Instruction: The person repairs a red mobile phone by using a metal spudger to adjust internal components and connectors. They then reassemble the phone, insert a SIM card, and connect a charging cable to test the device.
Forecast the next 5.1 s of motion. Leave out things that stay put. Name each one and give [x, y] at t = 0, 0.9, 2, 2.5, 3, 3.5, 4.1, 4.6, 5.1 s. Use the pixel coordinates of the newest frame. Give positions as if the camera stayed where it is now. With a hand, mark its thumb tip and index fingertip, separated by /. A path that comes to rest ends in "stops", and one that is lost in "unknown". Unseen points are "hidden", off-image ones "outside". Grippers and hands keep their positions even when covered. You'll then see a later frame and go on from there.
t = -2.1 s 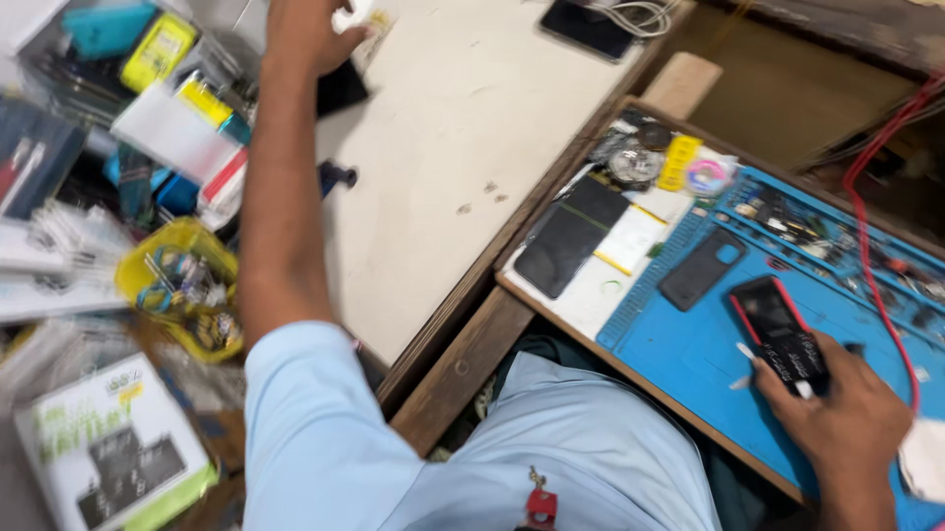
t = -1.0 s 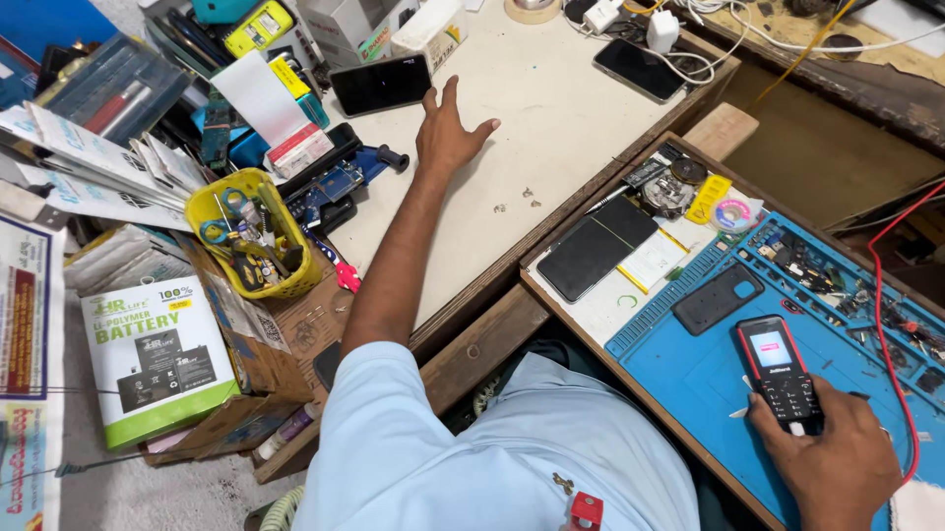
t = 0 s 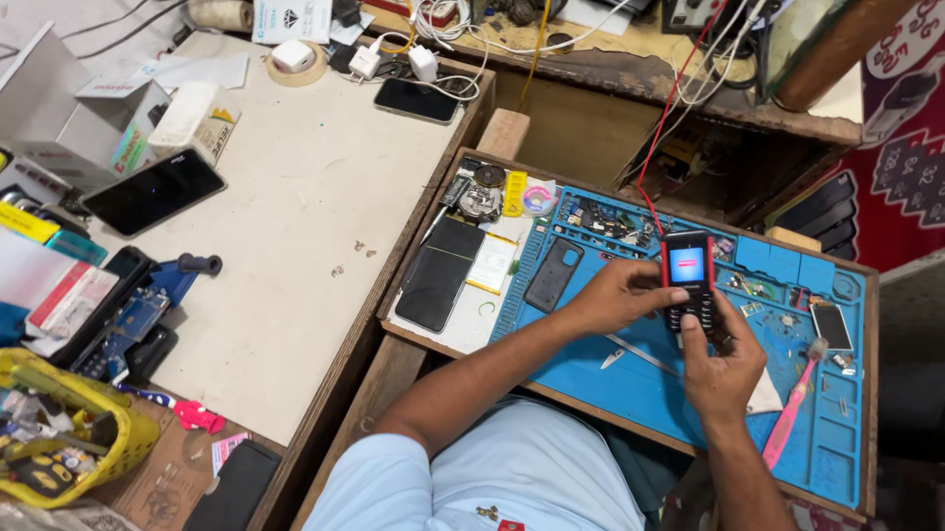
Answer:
red and black keypad phone: [688, 280] [664, 272] [518, 198] [536, 224] [547, 239] [587, 251] [604, 265] [605, 282] [618, 331]
yellow and black screwdriver: hidden hidden [765, 309] [635, 269] [692, 273] [707, 361] [637, 358] [710, 345] [739, 343]
red charging cable: [650, 204] [662, 183] [583, 163] [598, 178] [597, 184] [624, 199] [636, 207] [634, 208] [621, 204]
thin metal tweezers: [641, 355] [641, 355] [641, 355] [641, 355] [641, 355] [641, 355] [668, 333] [687, 317] [698, 315]
left hand: [680, 296]/[685, 291] [653, 277]/[656, 276] [523, 209]/[520, 184] [526, 244]/[538, 230] [542, 263]/[544, 203] [567, 276]/[574, 232] [583, 289]/[594, 251] [586, 314]/[599, 272] [596, 370]/[621, 316]
right hand: [687, 316]/[710, 288] [694, 309]/[703, 285] [754, 309]/[761, 311] [610, 279]/[632, 260] [664, 280]/[691, 274] [680, 350]/[680, 341] [620, 349]/[623, 347] [695, 338]/[699, 331] [714, 332]/[724, 331]

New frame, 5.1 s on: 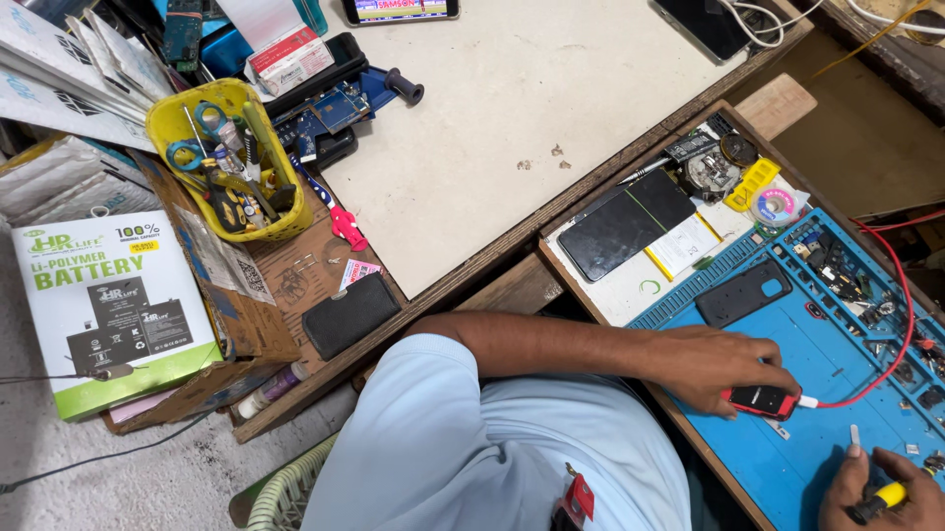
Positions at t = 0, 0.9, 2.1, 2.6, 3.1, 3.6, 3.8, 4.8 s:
red and black keypad phone: [753, 397] [736, 387] stops
yellow and black screwdriver: [887, 497] [868, 479] [864, 484] [873, 482] [856, 476] [855, 482] [852, 482] [871, 493]
left hand: [726, 421]/[799, 392] [495, 19]/outside [475, 28]/[434, 9] [489, 33]/[468, 24] [508, 40]/[484, 21] [497, 38]/[461, 13] [501, 32]/[465, 6] unknown
right hand: [862, 468]/[876, 475] [835, 417]/[859, 409] [791, 429]/[803, 383] [813, 413]/[837, 390] [822, 447]/[847, 454] [821, 444]/[849, 450] [820, 443]/[845, 449] [836, 464]/[854, 462]

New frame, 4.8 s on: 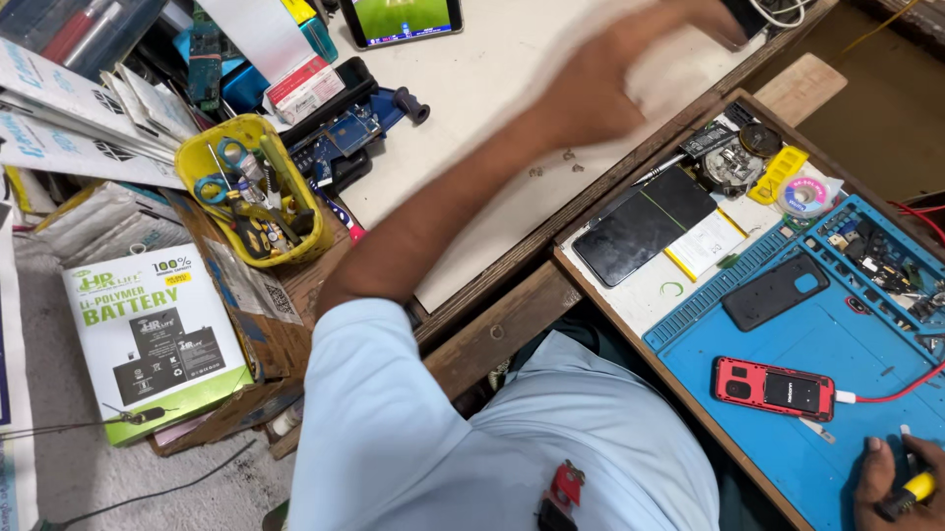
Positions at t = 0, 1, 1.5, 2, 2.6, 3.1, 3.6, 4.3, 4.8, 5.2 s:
red and black keypad phone: [772, 388] [760, 384] [777, 398] [771, 418] [782, 400] [781, 399] [779, 398] [758, 397] [761, 420] [777, 415]
yellow and black screwdriver: [918, 487] [893, 485] [901, 488] [944, 484] outside outside outside outside outside [942, 481]
right hand: [878, 458]/[898, 454] [864, 453]/[888, 455] [891, 460]/[910, 442] outside/[912, 439] [936, 455]/[897, 433] outside/[903, 437] [941, 445]/[901, 430] outside/[932, 448] [944, 474]/[921, 455] [934, 471]/[901, 452]

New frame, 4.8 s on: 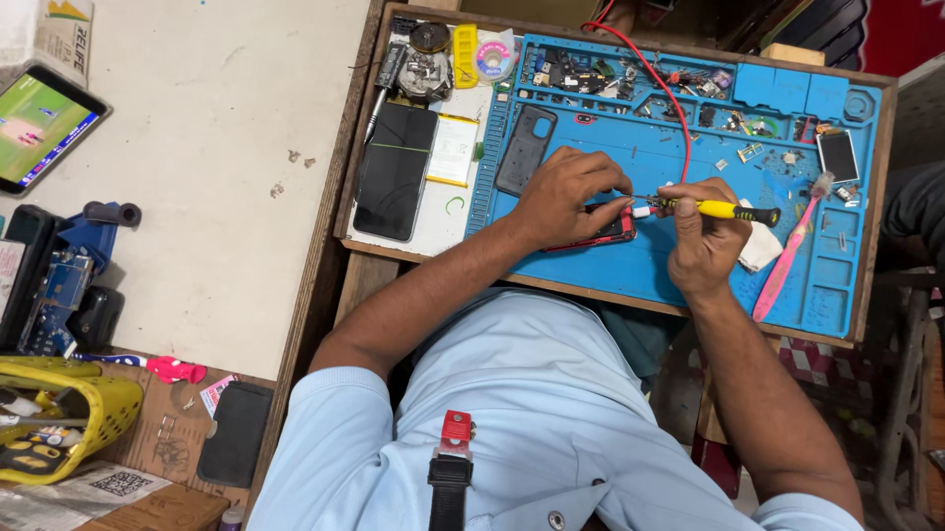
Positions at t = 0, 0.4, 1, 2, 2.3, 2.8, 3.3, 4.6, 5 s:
red and black keypad phone: [594, 232] [579, 237] [568, 228] [569, 225] [572, 225] stops
yellow and black screwdriver: [709, 208] [693, 197] [682, 195] stops
left hand: [624, 209]/[622, 195] [612, 210]/[615, 194] [602, 203]/[602, 190] [607, 202]/[606, 187] [607, 202]/[602, 188] [608, 204]/[604, 188] [612, 202]/[610, 183] [611, 207]/[611, 192] [611, 208]/[611, 192]
right hand: [682, 198]/[666, 193] [684, 195]/[664, 195] [662, 201]/[649, 189] [657, 200]/[649, 189] [655, 204]/[651, 193] [655, 204]/[661, 194] [655, 202]/[659, 194] stops

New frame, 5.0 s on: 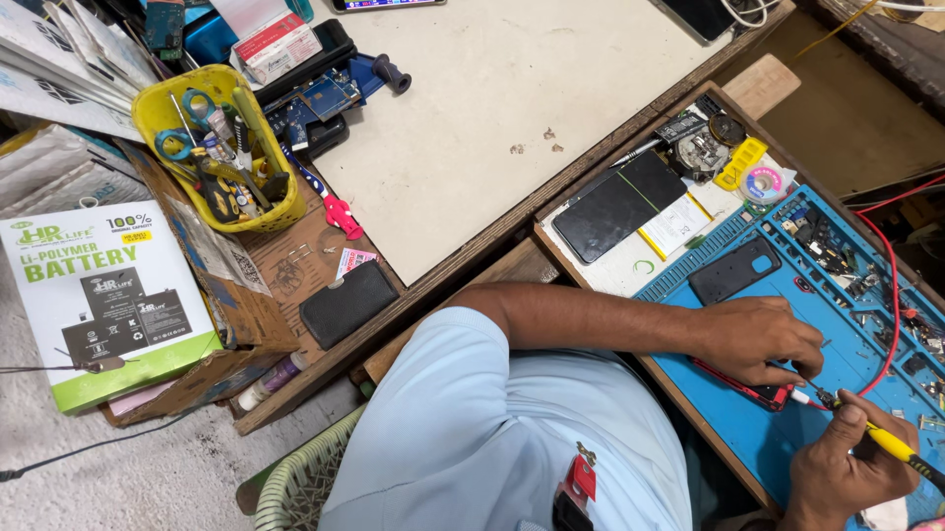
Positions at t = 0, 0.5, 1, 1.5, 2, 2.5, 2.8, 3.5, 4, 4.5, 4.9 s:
red and black keypad phone: [744, 383] [745, 384] [744, 384] [743, 387] [777, 369] [785, 376] [779, 371] [785, 379] stops
yellow and black screwdriver: [880, 435] [878, 445] [887, 434] [887, 435] outside [911, 457] [887, 442] [900, 436] [895, 424] [890, 414] [890, 414]
left hand: [793, 393]/[803, 381] [795, 393]/[804, 378] [794, 394]/[801, 382] [793, 397]/[801, 384] [769, 411]/[826, 372] [755, 391]/[808, 369] [753, 380]/[794, 364] [756, 390]/[789, 377] stops
right hand: [851, 416]/[839, 408] [857, 422]/[872, 418] [848, 428]/[901, 431] [848, 425]/[887, 429] [924, 473]/outside [866, 438]/outside [845, 425]/outside [861, 421]/outside [857, 413]/outside [853, 405]/outside [856, 407]/outside

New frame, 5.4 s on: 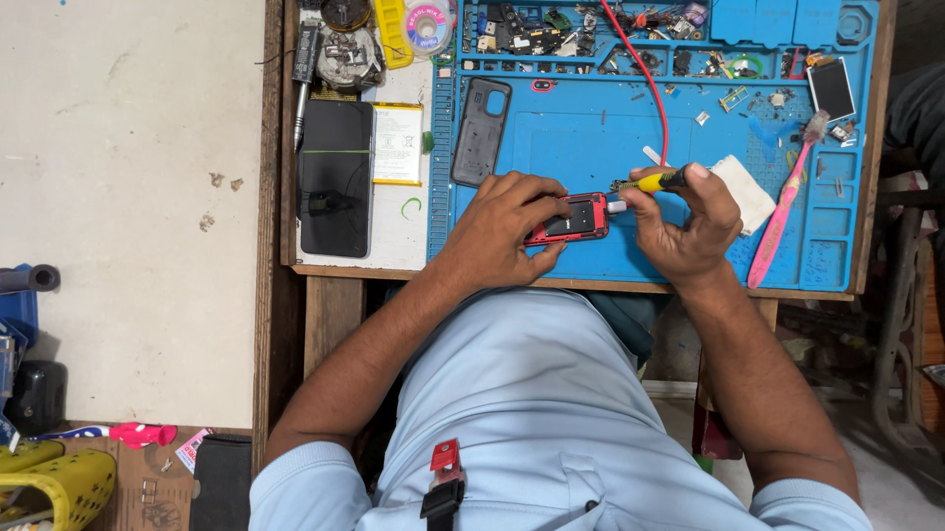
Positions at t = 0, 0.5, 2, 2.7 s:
yellow and black screwdriver: [648, 183] [635, 178] [629, 163] [631, 159]
right hand: [627, 189]/[692, 170] [622, 191]/[671, 157] [605, 165]/[660, 136] [617, 166]/[658, 133]

